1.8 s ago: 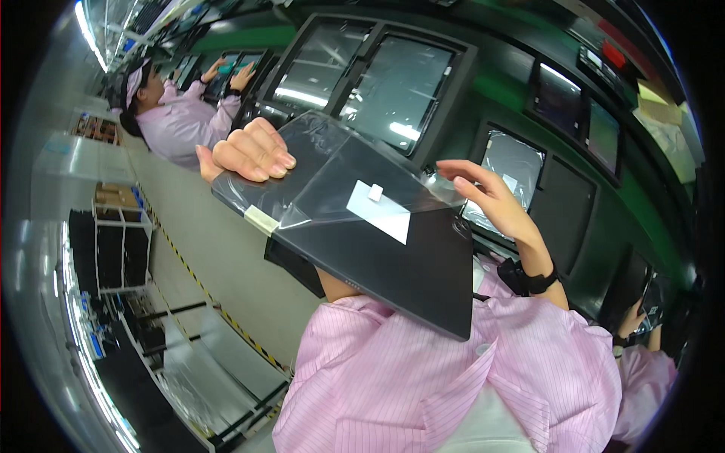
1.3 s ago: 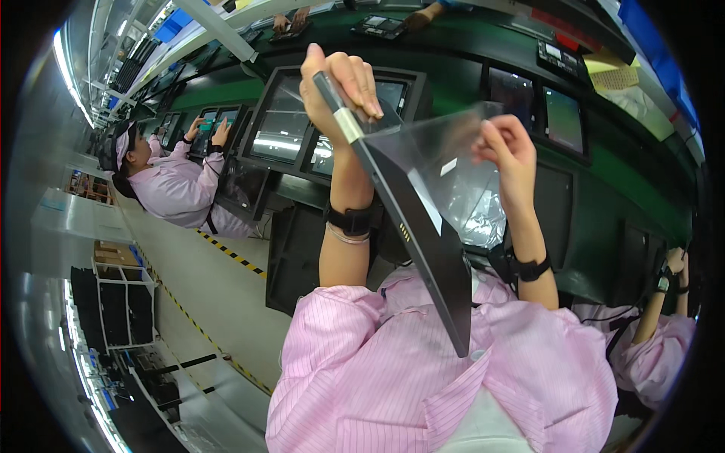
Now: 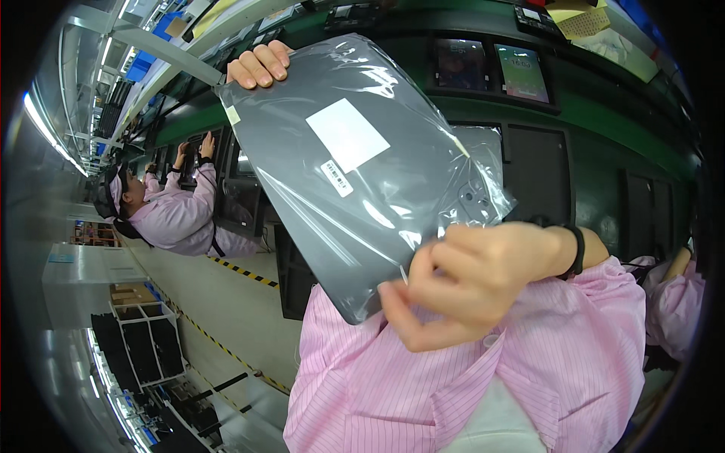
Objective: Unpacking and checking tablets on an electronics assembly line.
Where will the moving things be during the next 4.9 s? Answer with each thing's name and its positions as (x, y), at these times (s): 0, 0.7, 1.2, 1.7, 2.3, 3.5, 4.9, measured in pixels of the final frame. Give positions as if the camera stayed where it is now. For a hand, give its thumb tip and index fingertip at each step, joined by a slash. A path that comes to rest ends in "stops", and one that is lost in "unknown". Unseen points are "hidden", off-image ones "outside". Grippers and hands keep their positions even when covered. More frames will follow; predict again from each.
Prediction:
grey Acer tablet in clear film: (357, 176) (369, 169) (393, 170) (512, 104) (524, 151) (523, 195) (542, 151)
film-wrapped tablet with dialog on screen: (484, 156) (484, 156) (484, 156) (484, 156) (484, 156) (484, 156) (467, 120)
left hand: (237, 98)/(249, 90) (266, 101)/(274, 93) (296, 86)/(309, 72) (402, 183)/(412, 194) (390, 196)/(393, 196) (447, 221)/(455, 225) (436, 153)/(431, 154)
right hand: (417, 279)/(399, 287) (498, 194)/(480, 157) (536, 181)/(498, 162) (591, 96)/(574, 81) (589, 129)/(574, 121) (576, 151)/(557, 159) (458, 198)/(451, 176)

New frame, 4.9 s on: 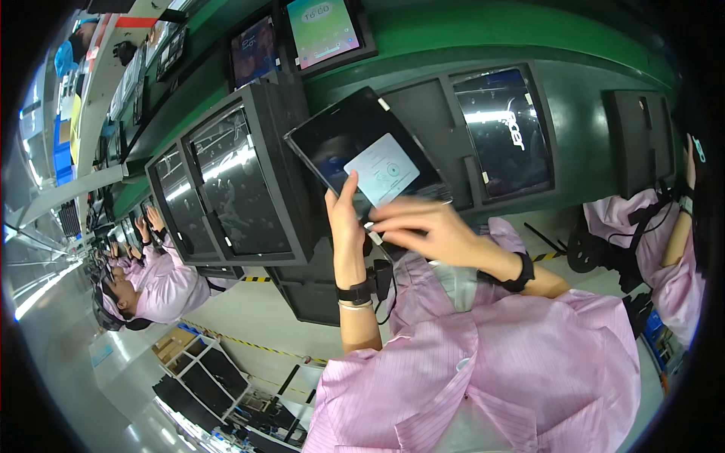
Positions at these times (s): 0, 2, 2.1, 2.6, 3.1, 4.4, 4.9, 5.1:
grey Acer tablet in clear film: (502, 133) outside outside (264, 72) (174, 100) stops
film-wrapped tablet with dialog on screen: (365, 159) (314, 6) (273, 23) (219, 109) (148, 124) stops
black two-slot tray: (462, 142) (389, 12) (338, 14) (244, 94) (179, 96) stops
left hand: (355, 169)/(353, 163) (266, 26)/(263, 24) (224, 30)/(229, 33) (185, 95)/(184, 97) (236, 293)/(244, 263) (380, 312)/(383, 307) (275, 290)/(279, 281) (207, 291)/(210, 283)
right hand: (394, 239)/(376, 218) (514, 20)/(516, 21) outside (306, 28)/(319, 17) (403, 103)/(406, 104) (360, 198)/(362, 181) (354, 173)/(354, 176) (329, 156)/(337, 152)

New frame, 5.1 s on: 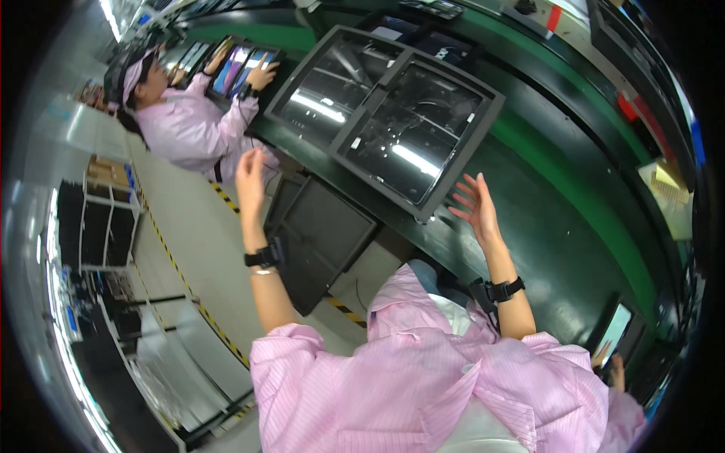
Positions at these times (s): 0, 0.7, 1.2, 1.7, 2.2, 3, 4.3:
stack of black two-slot trays with tablets: (372, 108) (378, 117) (379, 127) (389, 137) (387, 136) (559, 312) (546, 244)
grey Acer tablet in clear film: (334, 85) (341, 91) (336, 98) (339, 106) (338, 108) (519, 274) (520, 216)
black-screen tablet in clear film: (417, 130) (418, 153) (424, 159) (439, 160) (437, 162) (577, 347) (563, 268)
left hand: (258, 152)/(261, 150) (282, 124)/(284, 124) (280, 139)/(282, 139) (276, 127)/(281, 136) (270, 135)/(277, 145) (473, 238)/(481, 227) (489, 203)/(473, 182)
right hand: (481, 175)/(465, 178) (484, 162)/(468, 167) (484, 177)/(474, 179) (493, 178)/(484, 181) (502, 178)/(495, 180) (577, 380)/(578, 370) (588, 278)/(591, 279)

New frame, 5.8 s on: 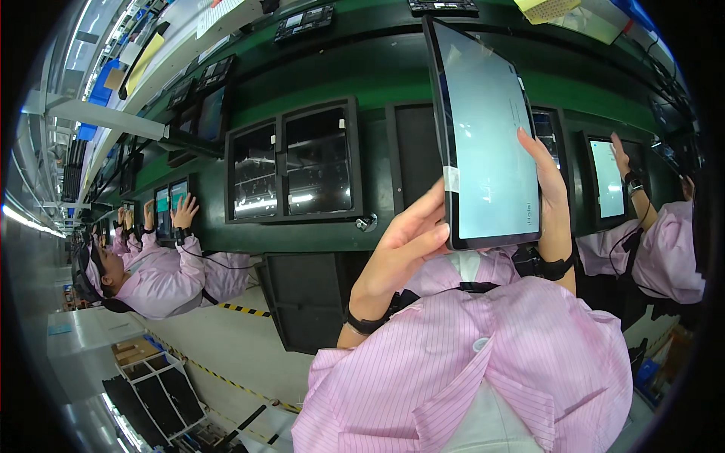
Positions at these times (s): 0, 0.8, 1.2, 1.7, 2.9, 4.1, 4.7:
grey Acer tablet in clear film: (487, 142) (485, 139) (486, 144) (496, 146) (495, 218) (506, 147) (502, 149)
left hand: (448, 228)/(450, 171) (462, 253)/(429, 191) (469, 254)/(427, 185) (423, 301)/(430, 258) (432, 350)/(465, 257) (409, 100)/(435, 107) (399, 45)/(421, 71)
right hand: (520, 132)/(508, 127) (520, 128)/(503, 124) (520, 130)/(505, 126) (550, 149)/(539, 127) (546, 172)/(533, 173) (557, 141)/(541, 129) (549, 145)/(533, 129)

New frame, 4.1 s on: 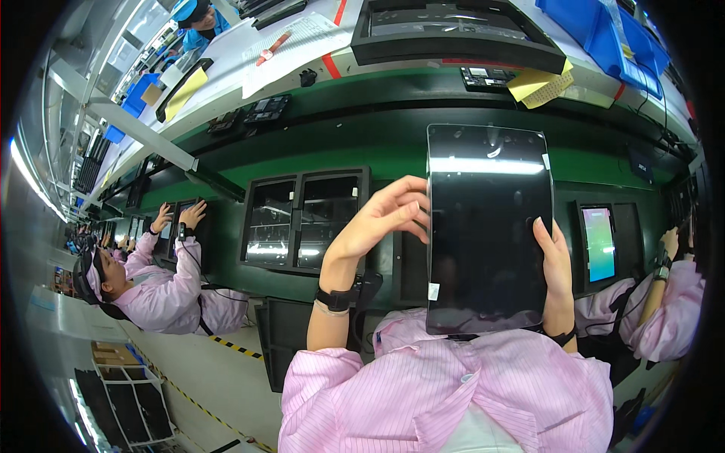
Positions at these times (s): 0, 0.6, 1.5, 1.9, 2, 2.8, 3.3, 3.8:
grey Acer tablet in clear film: (488, 226) (484, 229) (551, 252) (542, 245) (535, 243) (485, 245) (494, 254) (461, 206)
left hand: (410, 188)/(432, 192) (407, 143)/(422, 165) (467, 225)/(467, 247) (437, 216)/(438, 240) (434, 198)/(436, 222) (479, 229)/(498, 253) (509, 173)/(502, 205) (374, 175)/(409, 177)
right hand: (536, 218)/(524, 208) (529, 222)/(518, 208) (481, 193)/(494, 242) (490, 176)/(507, 221) (490, 173)/(504, 213) (514, 161)/(504, 194) (503, 157)/(488, 191) (524, 138)/(516, 169)

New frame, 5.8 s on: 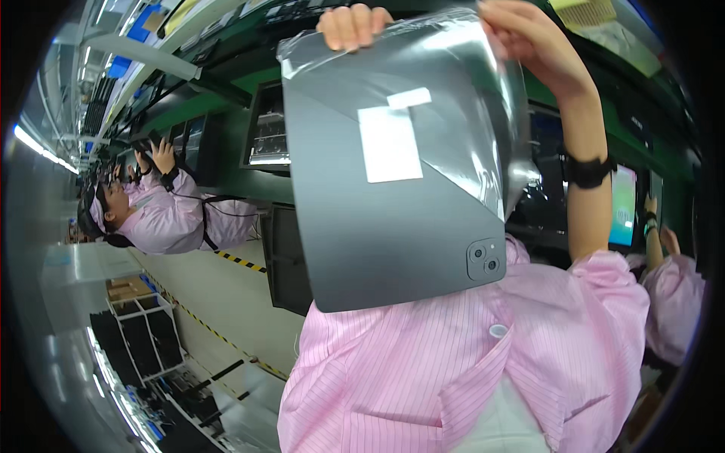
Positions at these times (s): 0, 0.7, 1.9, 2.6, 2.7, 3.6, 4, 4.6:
grey Acer tablet in clear film: (397, 170) (397, 149) (394, 174) (470, 118) (472, 124) (476, 147) (452, 172) (459, 152)
left hand: (325, 44)/(328, 51) (273, 69)/(299, 76) (309, 115)/(321, 117) (357, 140)/(367, 132) (357, 147)/(367, 137) (400, 212)/(397, 186) (409, 215)/(415, 210) (427, 197)/(437, 220)
right hand: (485, 9)/(489, 35) (454, 293)/(472, 242) (531, 193)/(516, 178) (582, 126)/(565, 91) (585, 128)/(567, 92) (572, 112)/(548, 106) (507, 130)/(500, 137) (498, 109)/(494, 126)

